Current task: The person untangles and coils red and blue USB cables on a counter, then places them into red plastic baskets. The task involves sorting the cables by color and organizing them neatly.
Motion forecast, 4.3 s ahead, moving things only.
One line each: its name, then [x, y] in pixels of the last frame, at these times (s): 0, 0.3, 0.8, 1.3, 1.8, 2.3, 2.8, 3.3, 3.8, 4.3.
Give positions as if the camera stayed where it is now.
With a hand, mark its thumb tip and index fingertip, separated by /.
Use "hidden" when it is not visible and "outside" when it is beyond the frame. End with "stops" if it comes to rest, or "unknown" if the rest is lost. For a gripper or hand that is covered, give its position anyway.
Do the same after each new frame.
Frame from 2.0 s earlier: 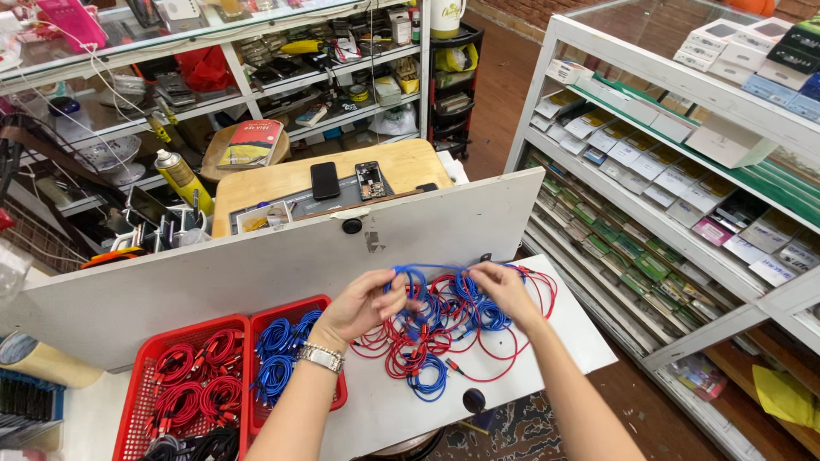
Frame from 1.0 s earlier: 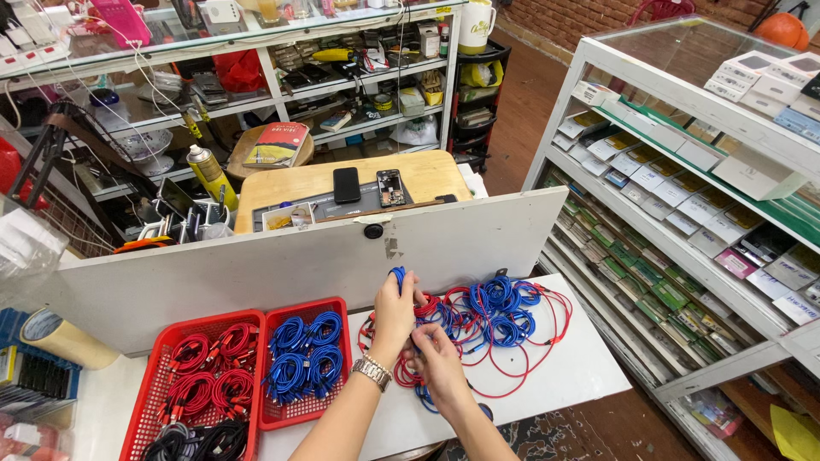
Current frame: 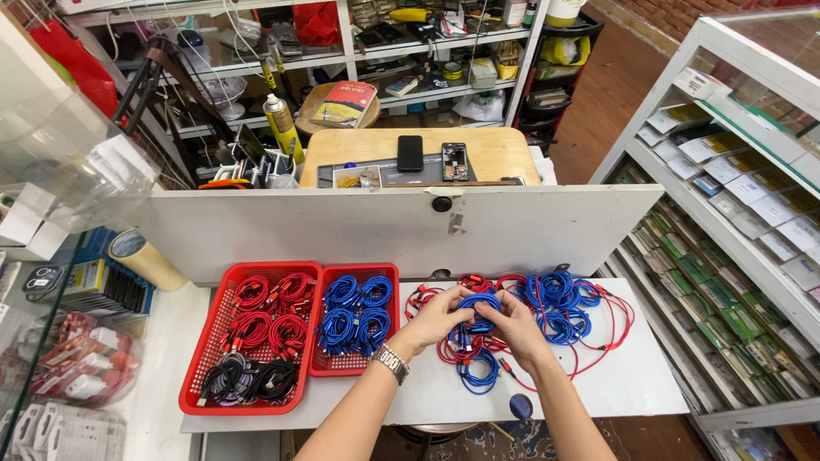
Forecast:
blue braided USB cable: [480, 311] [403, 296] [344, 291] [334, 291] stops
blue braided USB cable: [478, 370] [478, 370] [478, 370] [478, 370] [478, 370] [487, 366] [485, 257] [491, 242] [515, 252] [527, 278]
left hand: [473, 312]/[477, 302] [397, 288]/[393, 279] [333, 308]/[326, 293] [387, 274]/[390, 273] [462, 310]/[464, 312] [487, 365]/[477, 354] [467, 247]/[469, 258] [468, 245]/[475, 253] [467, 294]/[478, 322] [471, 245]/[473, 257]
right hand: [480, 304]/[482, 303] [412, 300]/[410, 297] [346, 287]/[355, 278] [430, 275]/[432, 277] [502, 356]/[510, 354] [483, 344]/[485, 350] [507, 342]/[506, 334] [496, 315]/[490, 315] [559, 271]/[543, 283] [575, 318]/[564, 328]

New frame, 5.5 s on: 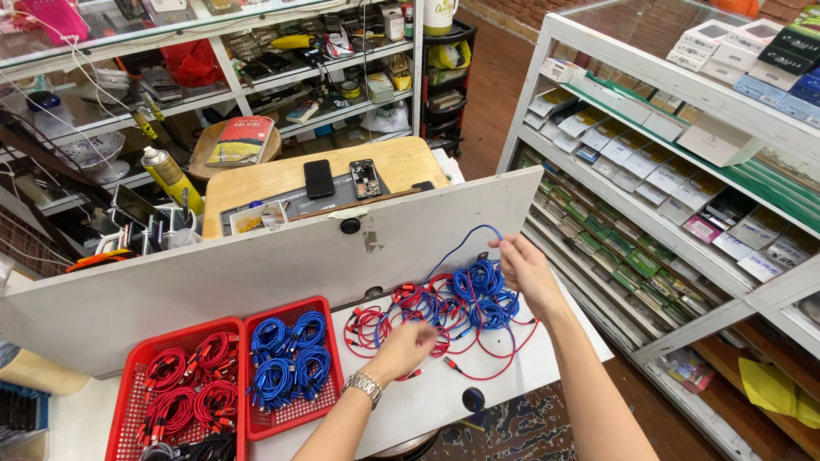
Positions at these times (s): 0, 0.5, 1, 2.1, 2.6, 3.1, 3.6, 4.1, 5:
blue braided USB cable: [464, 243] [465, 281] [460, 287] [429, 282] [443, 285] [420, 302] [402, 290] [405, 282] [425, 319]
left hand: [433, 344]/[434, 333] [445, 258]/[441, 269] [438, 279]/[428, 285] [420, 262]/[436, 270] [425, 290]/[433, 317] [419, 297]/[420, 327] [410, 287]/[400, 301] [430, 286]/[420, 297] [420, 299]/[417, 324]
right hand: [506, 243]/[493, 247] [490, 293]/[496, 316] [488, 299]/[481, 311] [429, 300]/[429, 314] [480, 250]/[474, 256] [455, 279]/[448, 289] [440, 313]/[434, 321] [432, 333]/[424, 345] [469, 292]/[463, 290]

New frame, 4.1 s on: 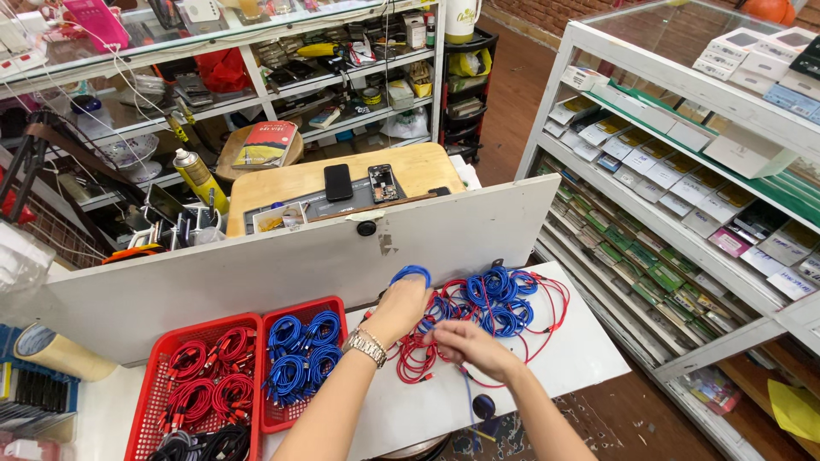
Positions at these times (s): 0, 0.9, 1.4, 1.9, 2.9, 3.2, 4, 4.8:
blue braided USB cable: [411, 282] [430, 318] [426, 301] [444, 315] [409, 323] [354, 324] [318, 314] [320, 327]
red braided USB cable: hidden hidden hidden [419, 350] [419, 350] [419, 350] [419, 350] [414, 331]
left hand: [436, 286]/[426, 297] [425, 298]/[422, 322] [428, 287]/[431, 302] [442, 295]/[447, 303] [402, 313]/[398, 306] [328, 321]/[324, 310] [334, 310]/[337, 307] [382, 311]/[385, 305]
right hand: [437, 332]/[429, 344] [475, 293]/[469, 291] [435, 308]/[426, 305] [448, 305]/[447, 301] [416, 326]/[413, 314] [365, 322]/[362, 314] [411, 303]/[416, 296] [420, 304]/[426, 299]

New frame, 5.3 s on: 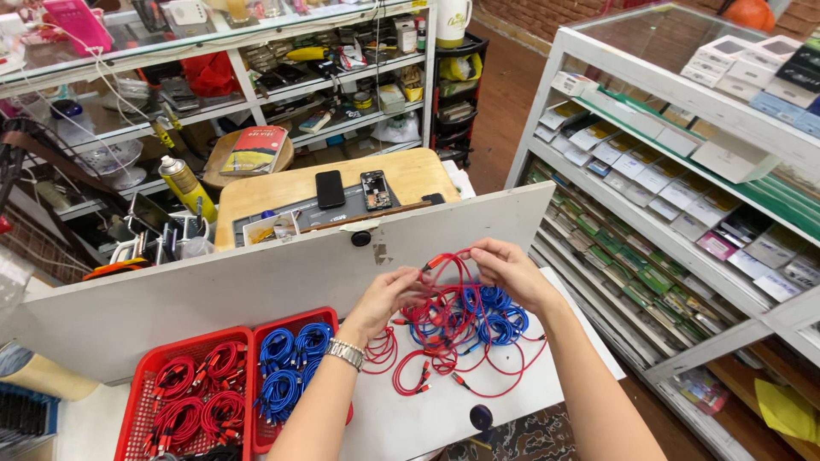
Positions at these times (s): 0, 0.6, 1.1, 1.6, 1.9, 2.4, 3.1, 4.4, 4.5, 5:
red braided USB cable: [443, 288] [470, 326] [489, 319] [498, 324] [501, 328] [514, 335] [496, 288] [472, 333] [478, 332] [466, 300]
left hand: [412, 275]/[424, 282] [448, 284]/[461, 284] [413, 316]/[407, 328] [393, 326]/[401, 335] [461, 326]/[462, 314] [503, 309]/[509, 316] [463, 308]/[468, 312] [443, 305]/[447, 316] [436, 314]/[440, 324] [453, 302]/[445, 318]
right hand: [474, 257]/[465, 262] [500, 284]/[491, 294] [562, 274]/[545, 266] [607, 278]/[599, 269] [553, 278]/[536, 260] [525, 315]/[514, 309] [543, 268]/[530, 271] [491, 341]/[492, 353] [518, 359]/[528, 370] [480, 295]/[473, 303]

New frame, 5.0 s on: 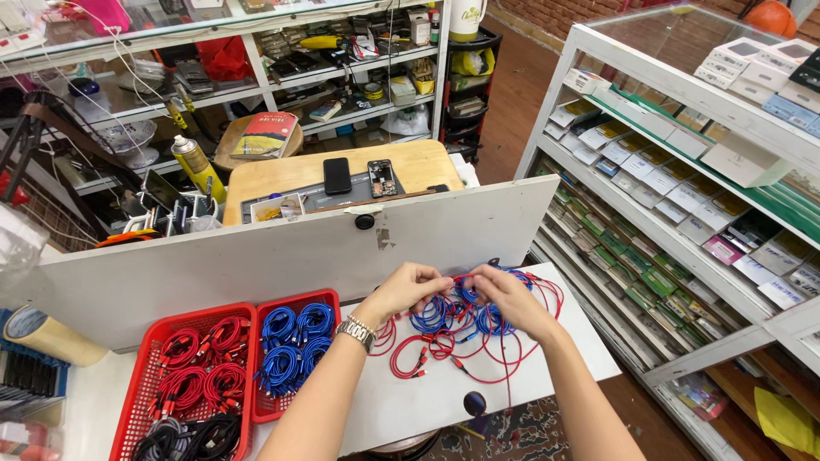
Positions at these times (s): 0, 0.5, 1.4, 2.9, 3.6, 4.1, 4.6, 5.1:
red braided USB cable: [461, 279] [442, 253] [435, 275] [462, 289] [436, 296] [426, 304] [446, 303] [442, 302]
left hand: [450, 283]/[442, 299] [434, 235]/[449, 244] [451, 274]/[454, 283] [451, 268]/[456, 289] [425, 272]/[424, 294] [431, 297]/[432, 308] [442, 302]/[448, 301] [436, 297]/[436, 294]
right hand: [476, 278]/[469, 286] [464, 296]/[465, 302] [455, 329]/[448, 338] [478, 300]/[467, 309] [468, 304]/[457, 306] [442, 307]/[444, 301] [467, 292]/[458, 286] [450, 295]/[450, 285]

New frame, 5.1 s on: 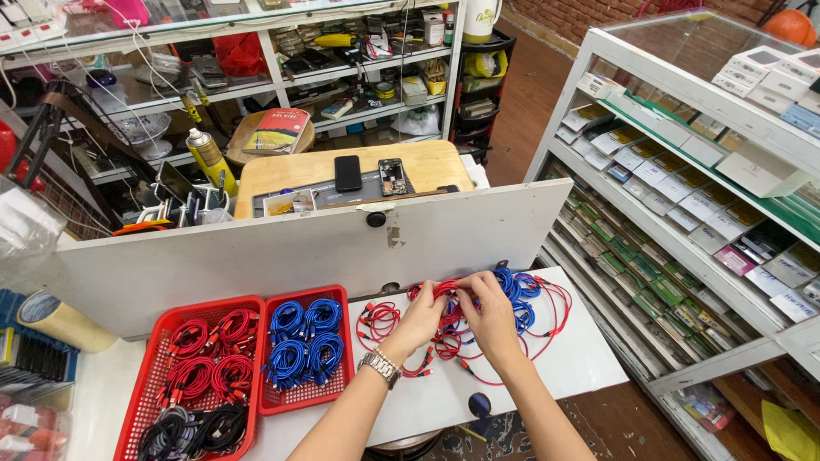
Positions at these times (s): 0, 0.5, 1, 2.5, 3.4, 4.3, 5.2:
red braided USB cable: [448, 301] [424, 298] [288, 316] [244, 325] stops
blue braided USB cable: [436, 312] [436, 312] [436, 312] [436, 312] [505, 274] [456, 300] [509, 357]
left hand: [443, 296]/[443, 293] [416, 296]/[421, 292] [269, 324]/[260, 317] [374, 280]/[374, 277] [486, 298]/[487, 298] [441, 298]/[441, 283] [471, 283]/[444, 257]
right hand: [459, 294]/[459, 285] [431, 292]/[423, 295] [288, 312]/[284, 293] [463, 294]/[466, 287] [547, 236]/[542, 223] [478, 275]/[472, 282] [493, 310]/[488, 320]

